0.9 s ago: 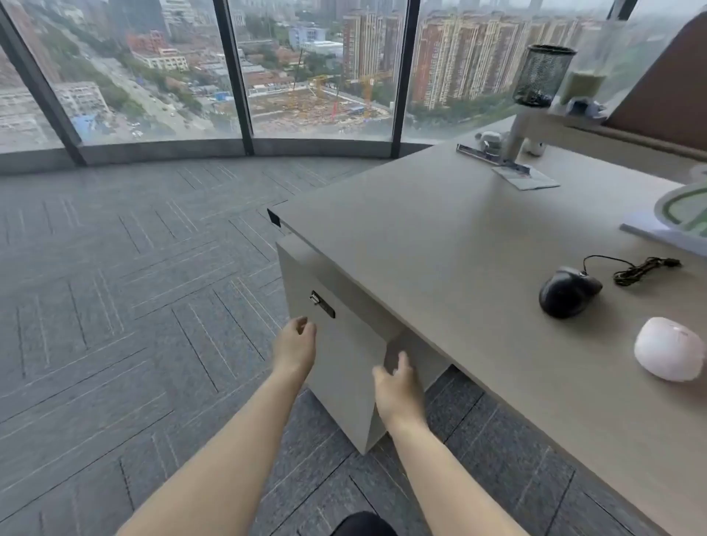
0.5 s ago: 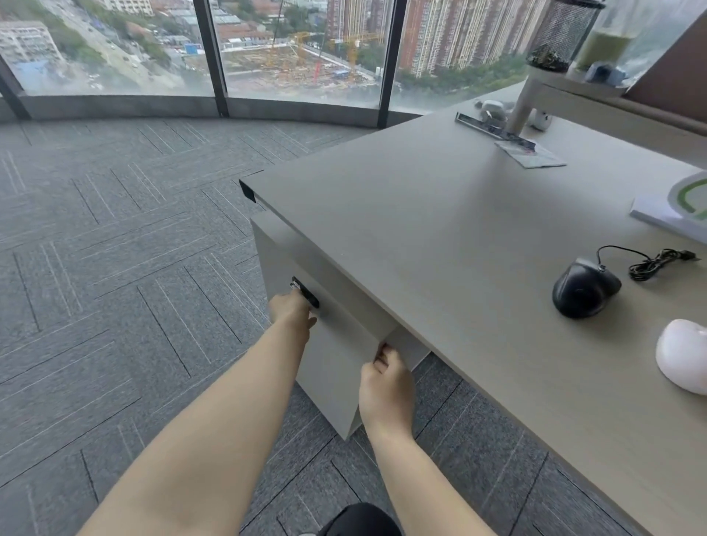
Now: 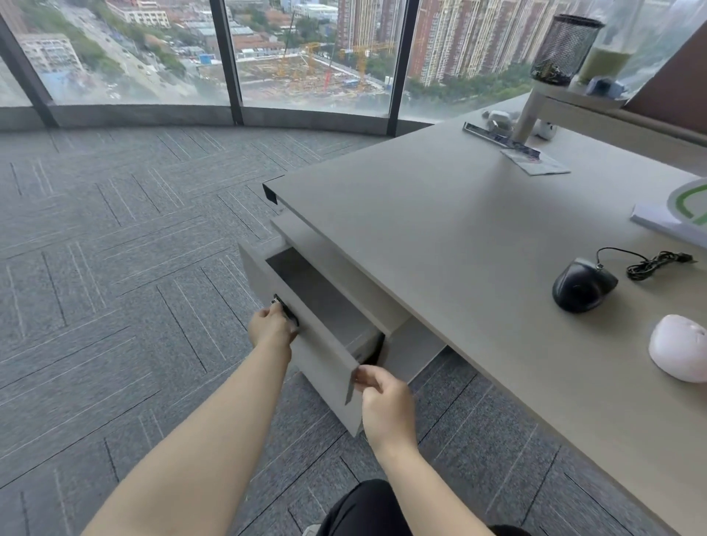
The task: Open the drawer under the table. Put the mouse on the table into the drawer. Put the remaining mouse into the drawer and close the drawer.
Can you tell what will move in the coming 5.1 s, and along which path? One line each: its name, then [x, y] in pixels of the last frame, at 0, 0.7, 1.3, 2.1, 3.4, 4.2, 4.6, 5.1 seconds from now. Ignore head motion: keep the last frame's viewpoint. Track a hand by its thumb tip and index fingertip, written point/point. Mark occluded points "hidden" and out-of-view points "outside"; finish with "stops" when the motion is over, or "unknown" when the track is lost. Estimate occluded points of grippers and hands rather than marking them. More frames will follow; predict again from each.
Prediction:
beige desk drawer: [313, 307] [250, 363] [264, 354] stops
black wired mouse: [583, 285] [583, 285] [583, 285] [557, 223] [255, 337] [249, 339] stops
pale pink wireless mouse: [680, 348] [680, 348] [680, 348] [647, 305] [297, 345] [318, 349] stops
white wireless mouse: hidden hidden outside outside outside outside outside [639, 266]
left hand: [278, 308]/[283, 311] [115, 406]/[130, 400] [426, 296]/[432, 279] [569, 243]/[560, 196] [258, 336]/[232, 315] outside outside [664, 293]/[657, 252]
right hand: [369, 392]/[349, 371] outside [648, 345]/[642, 309] [639, 319]/[636, 279] [295, 334]/[300, 314] outside outside outside

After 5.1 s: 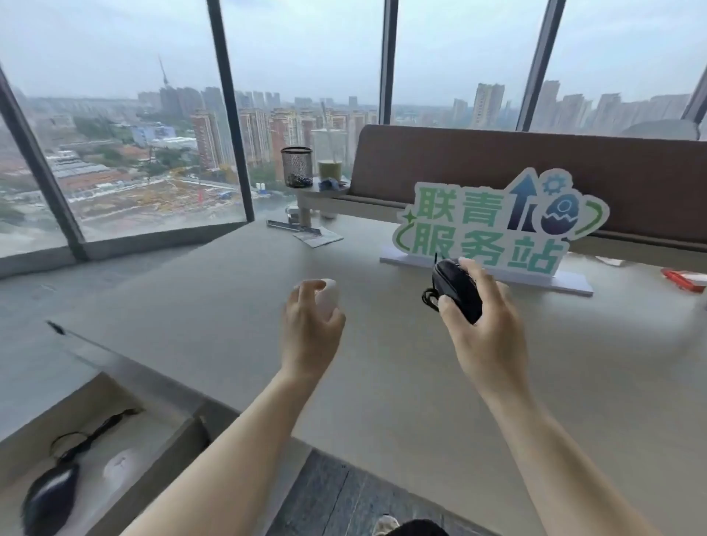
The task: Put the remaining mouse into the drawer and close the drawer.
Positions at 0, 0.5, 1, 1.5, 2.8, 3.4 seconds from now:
beige desk drawer: [94, 464] [94, 464] [94, 464] [94, 464] [73, 478] [139, 416]
white wireless mouse: [325, 298] outside hidden hidden [33, 515] hidden
black wired mouse: [456, 291] [105, 355] [20, 512] outside [96, 478] hidden
left hand: [332, 311]/[322, 288] outside outside outside outside [113, 429]/[133, 412]
right hand: [444, 298]/[459, 261] [89, 369]/[89, 323] [35, 519]/[52, 475] outside/[70, 501] outside [171, 455]/[228, 431]

